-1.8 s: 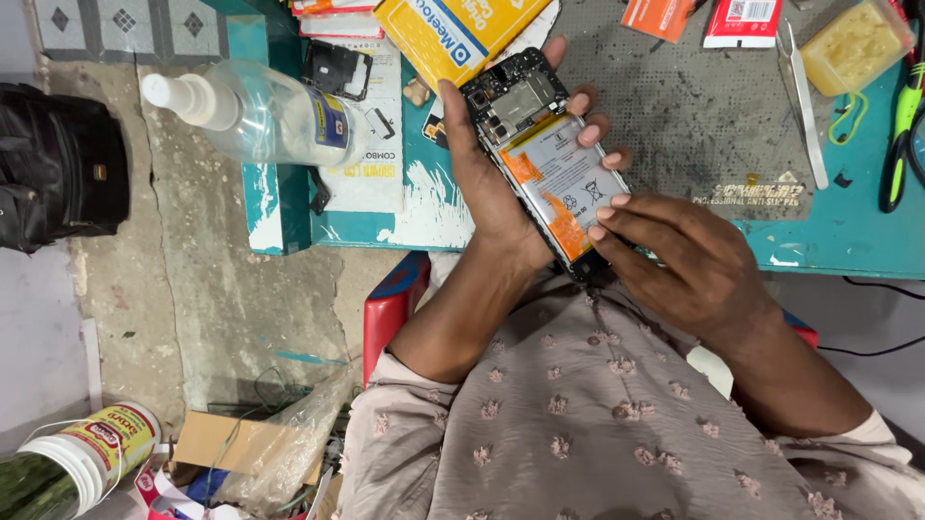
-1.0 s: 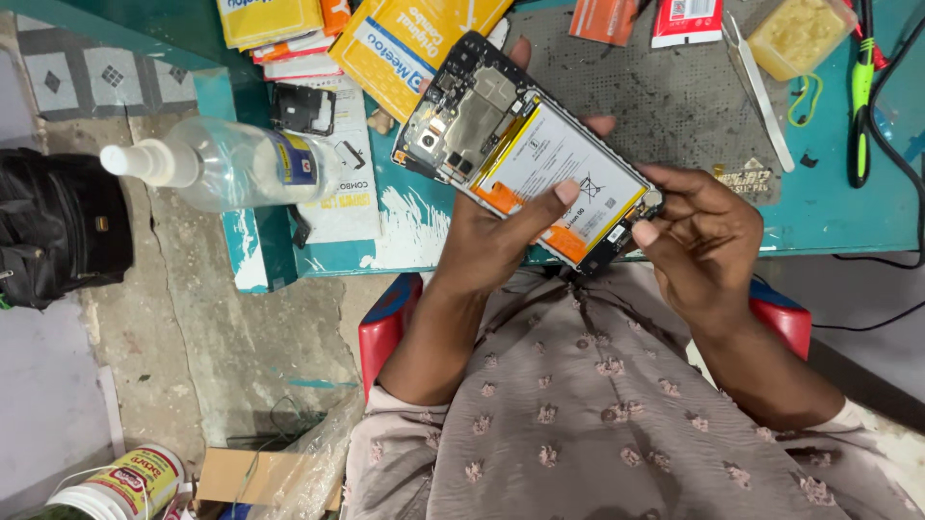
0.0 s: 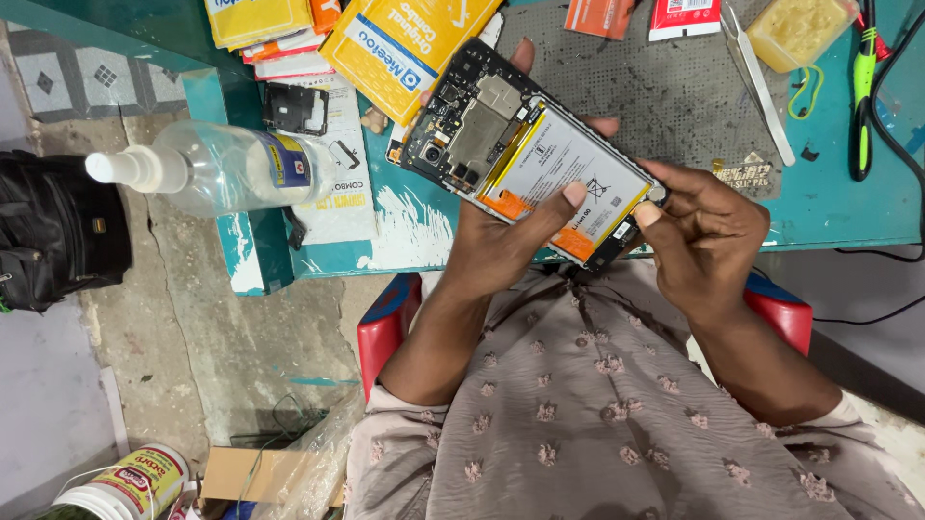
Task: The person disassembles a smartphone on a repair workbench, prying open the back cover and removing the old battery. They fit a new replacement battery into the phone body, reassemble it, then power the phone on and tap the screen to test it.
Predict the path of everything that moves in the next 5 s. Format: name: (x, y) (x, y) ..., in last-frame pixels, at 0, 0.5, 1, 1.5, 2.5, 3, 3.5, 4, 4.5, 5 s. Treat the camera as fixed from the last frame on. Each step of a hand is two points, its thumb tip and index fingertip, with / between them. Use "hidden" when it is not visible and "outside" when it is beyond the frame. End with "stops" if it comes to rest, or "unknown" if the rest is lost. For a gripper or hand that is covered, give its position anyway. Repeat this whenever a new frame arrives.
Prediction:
black smartphone: (530, 156) (532, 155) (528, 157) (599, 223) (608, 246) (611, 246) (611, 245) (608, 243) (615, 243) (604, 237)
left hand: (586, 179)/(522, 66) (585, 185)/(522, 65) (575, 197)/(545, 78) (606, 278)/(629, 217) (605, 293)/(636, 202) (610, 296)/(610, 127) (618, 294)/(643, 221) (616, 289)/(638, 210) (621, 294)/(645, 209) (610, 284)/(641, 218)
right hand: (647, 204)/(646, 165) (637, 214)/(641, 169) (662, 202)/(644, 160) (667, 291)/(634, 194) (643, 279)/(610, 204) (695, 288)/(647, 207) (662, 271)/(632, 204) (639, 269)/(613, 209) (660, 194)/(677, 110) (640, 195)/(665, 115)

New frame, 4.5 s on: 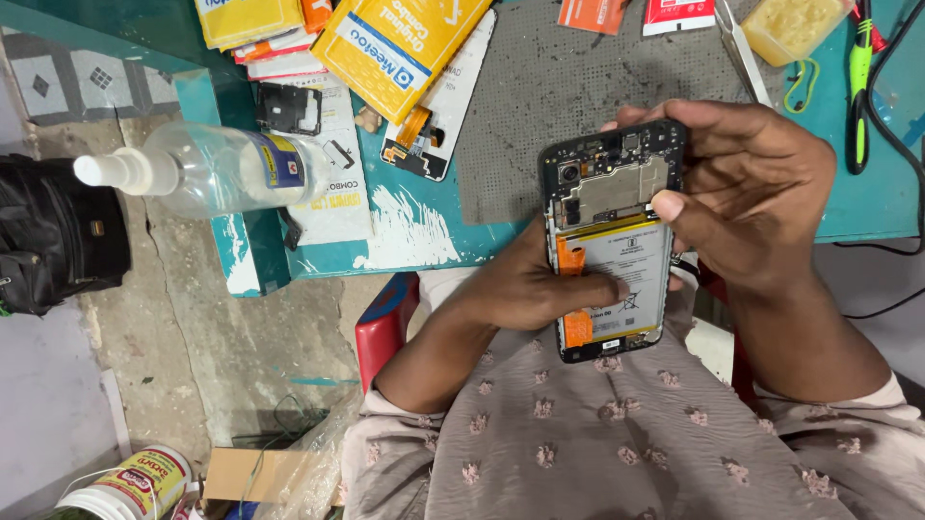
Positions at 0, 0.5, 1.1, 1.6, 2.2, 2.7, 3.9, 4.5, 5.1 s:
black smartphone: (611, 240) (601, 234) (516, 166) (520, 164) (521, 142) (536, 170) (562, 184) (591, 116) (605, 116)
printed Meetoo screen protective film: hidden hidden hidden hidden hidden (531, 174) (559, 187) (591, 118) (605, 116)
left hand: (618, 290)/(641, 206) (607, 280)/(638, 214) (550, 207)/(555, 119) (563, 210)/(566, 121) (547, 133)/(544, 101) (486, 122)/(479, 104) (547, 133)/(530, 112) (608, 46)/(594, 37) (629, 40)/(613, 33)
right hand: (656, 190)/(672, 106) (635, 191)/(660, 110) (625, 251)/(628, 194) (629, 235)/(634, 202) (583, 225)/(584, 198) (590, 225)/(607, 207) (601, 189)/(604, 184) (643, 104)/(631, 104) (655, 100)/(645, 96)

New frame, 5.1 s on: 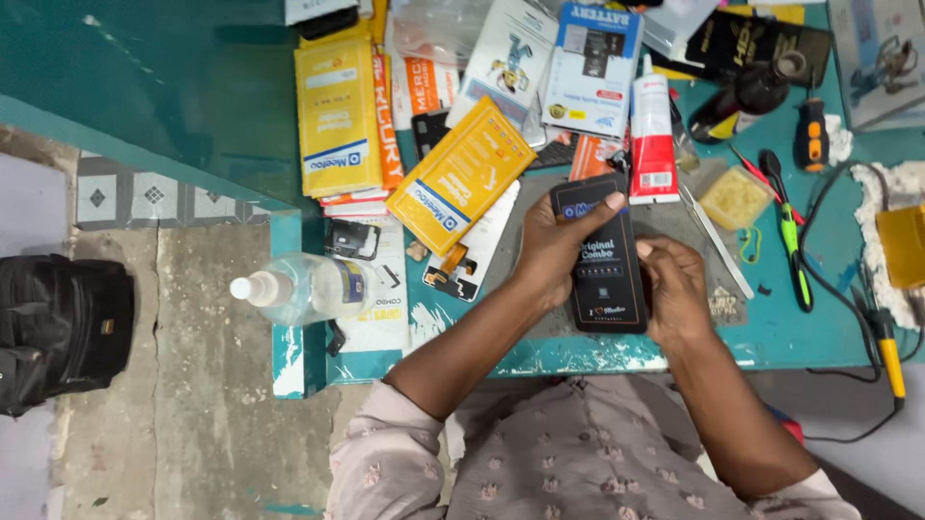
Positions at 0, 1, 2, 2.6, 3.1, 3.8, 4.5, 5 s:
black smartphone: (600, 254) (605, 251) (598, 256) (598, 252) (576, 278) (567, 289) (574, 292) (581, 292)
printed Meetoo screen protective film: (600, 254) (605, 251) (598, 256) (598, 252) (576, 278) (567, 289) (574, 292) (580, 291)
left hand: (616, 202)/(603, 195) (620, 196)/(609, 190) (616, 204)/(604, 197) (598, 183)/(603, 182) (505, 245)/(600, 247) (500, 265)/(604, 278) (509, 266)/(605, 272) (518, 264)/(616, 292)
right hand: (639, 244)/(630, 240) (644, 235)/(633, 234) (638, 247)/(631, 245) (627, 275)/(634, 255) (613, 298)/(605, 277) (610, 318)/(610, 293) (617, 240)/(618, 223) (596, 226)/(590, 216)

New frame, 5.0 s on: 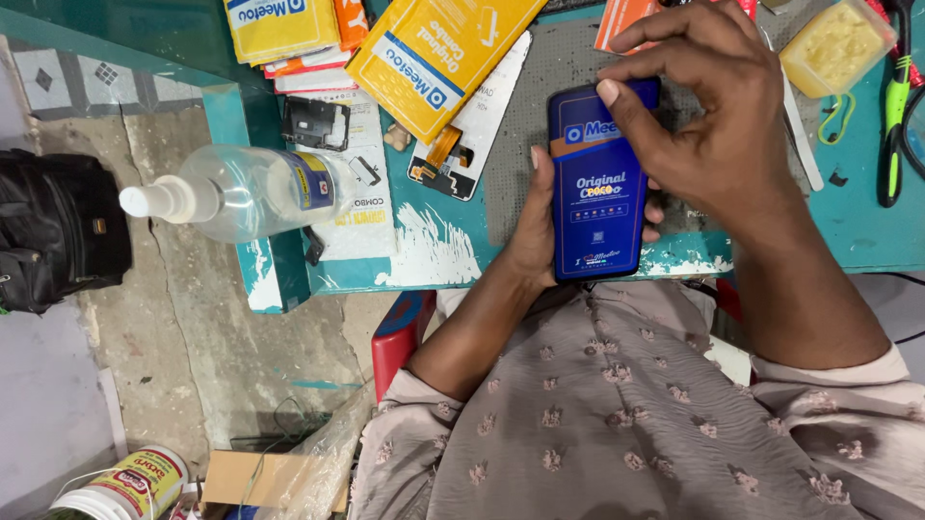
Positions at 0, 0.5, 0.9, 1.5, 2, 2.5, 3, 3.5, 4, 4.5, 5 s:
black smartphone: (600, 182) (594, 177) (581, 166) (577, 171) (584, 172) (587, 171) (584, 171) (585, 170) (585, 169) (595, 173) (590, 176)
printed Meetoo screen protective film: (600, 182) (595, 183) (590, 201) (592, 250) (595, 246) (599, 245) (597, 244) (586, 173) (585, 169) (595, 174) (590, 178)
left hand: (526, 150)/(642, 181) (521, 150)/(619, 147) (505, 142)/(627, 156) (503, 144)/(620, 149) (509, 140)/(625, 149) (512, 140)/(628, 147) (506, 141)/(628, 148) (506, 141)/(624, 135) (502, 140)/(627, 135) (515, 134)/(629, 139) (517, 137)/(623, 141)
right hand: (628, 97)/(622, 83) (619, 121)/(609, 109) (605, 228)/(606, 227) (596, 295)/(606, 299) (595, 291)/(602, 295) (598, 292)/(603, 296) (596, 296)/(603, 299) (610, 322)/(641, 319) (611, 327)/(617, 275) (602, 237)/(593, 183) (619, 154)/(623, 69)

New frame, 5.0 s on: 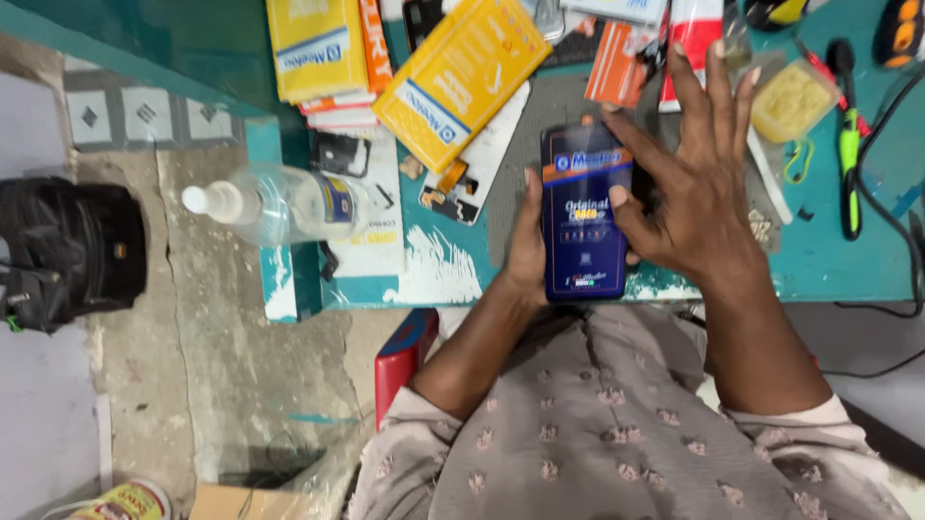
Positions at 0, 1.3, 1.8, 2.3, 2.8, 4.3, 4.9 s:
left hand: (518, 175)/(615, 182) (518, 167)/(605, 167) (516, 167)/(604, 167) (509, 171)/(602, 173) (498, 179)/(600, 177) (509, 168)/(598, 158) (512, 166)/(600, 154)
right hand: (609, 189)/(612, 117) (653, 229)/(651, 209) (653, 230)/(650, 211) (654, 235)/(649, 217) (599, 299)/(628, 250) (671, 222)/(675, 235) (672, 222)/(674, 234)

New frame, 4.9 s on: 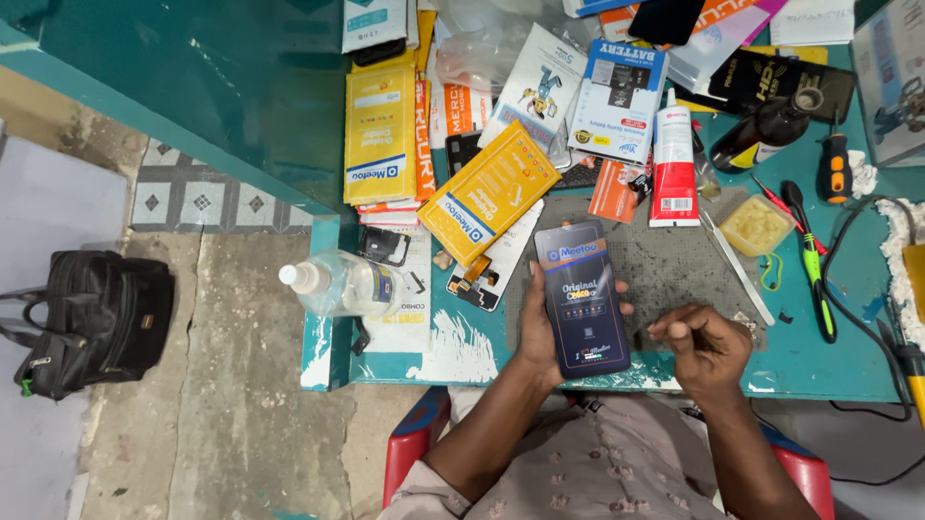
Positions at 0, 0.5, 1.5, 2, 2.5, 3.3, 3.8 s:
right hand: (672, 322)/(675, 334) (681, 321)/(680, 334) (675, 321)/(673, 334) (676, 323)/(674, 334) (676, 324)/(673, 335) (681, 323)/(680, 336) (704, 328)/(705, 340)

